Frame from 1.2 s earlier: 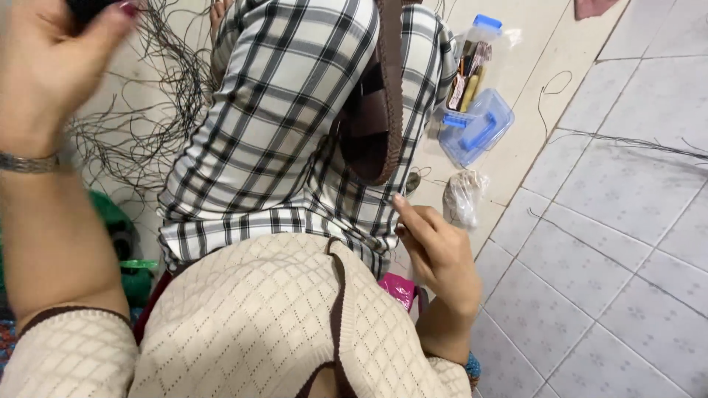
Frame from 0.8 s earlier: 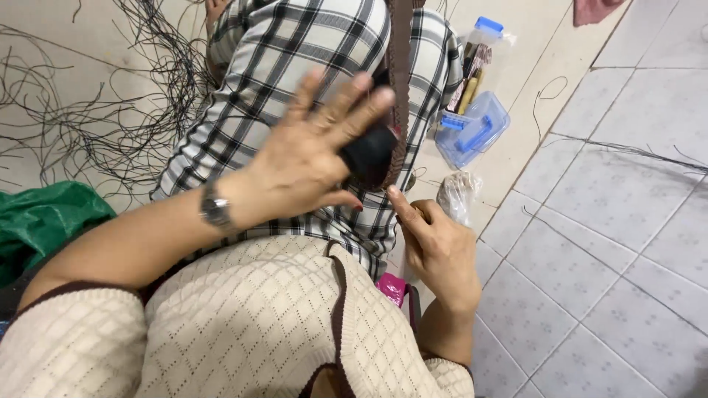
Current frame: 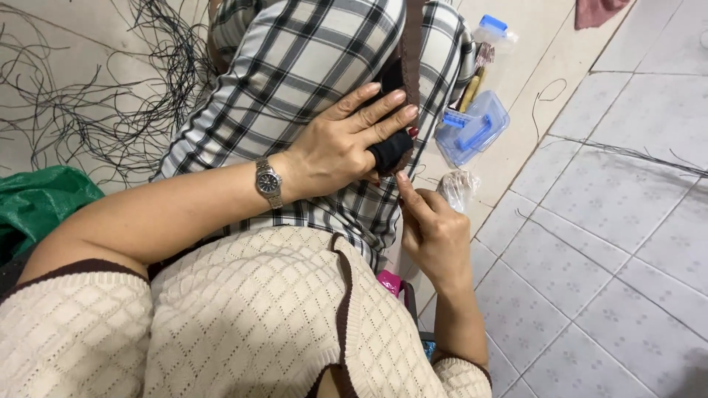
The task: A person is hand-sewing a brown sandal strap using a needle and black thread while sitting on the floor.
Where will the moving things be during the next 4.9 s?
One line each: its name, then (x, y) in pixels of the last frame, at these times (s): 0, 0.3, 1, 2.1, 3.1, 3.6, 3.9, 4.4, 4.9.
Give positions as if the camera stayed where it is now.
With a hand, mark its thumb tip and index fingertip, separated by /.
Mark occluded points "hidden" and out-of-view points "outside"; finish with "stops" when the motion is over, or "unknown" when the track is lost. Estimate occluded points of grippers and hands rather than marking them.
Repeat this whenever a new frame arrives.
brown sandal: (405, 86) (409, 79) (403, 55) (401, 98) (395, 107) (393, 99) stops
wooden-handled sewing awl: (407, 199) (404, 195) (397, 191) hidden (462, 250) (404, 252) (381, 220) (426, 220) (399, 208)
left hand: (381, 153)/(376, 153) (383, 154)/(378, 147) (385, 168)/(379, 135) (350, 196)/(378, 180) (377, 196)/(391, 172) (356, 195)/(361, 187) (338, 177)/(334, 167) (344, 209)/(321, 206) (370, 171)/(328, 173)
right hand: (412, 207)/(398, 174) (408, 202)/(399, 172) (399, 188)/(391, 166) (423, 264)/(415, 224) (431, 260)/(440, 248) (398, 259)/(393, 253) (404, 213)/(405, 211) (412, 202)/(427, 187) (380, 192)/(377, 200)

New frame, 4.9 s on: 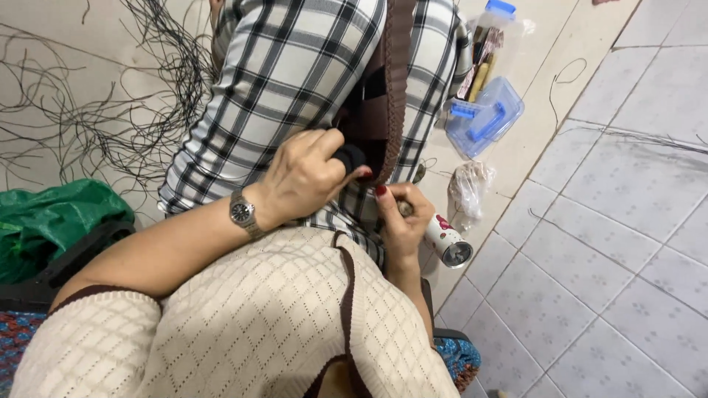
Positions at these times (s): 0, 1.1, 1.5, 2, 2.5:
brown sandal: (383, 97) (398, 92) (393, 85) stops
wooden-handled sewing awl: (402, 207) (424, 209) (415, 200) (405, 200) hidden
left hand: (368, 170)/(328, 174) (373, 191)/(355, 163) (380, 167)/(362, 146) (377, 175)/(359, 156) (385, 186)/(384, 158)
right hand: (382, 191)/(379, 200) (414, 213)/(395, 184) (410, 210)/(392, 175) (400, 208)/(386, 178) (407, 219)/(393, 182)

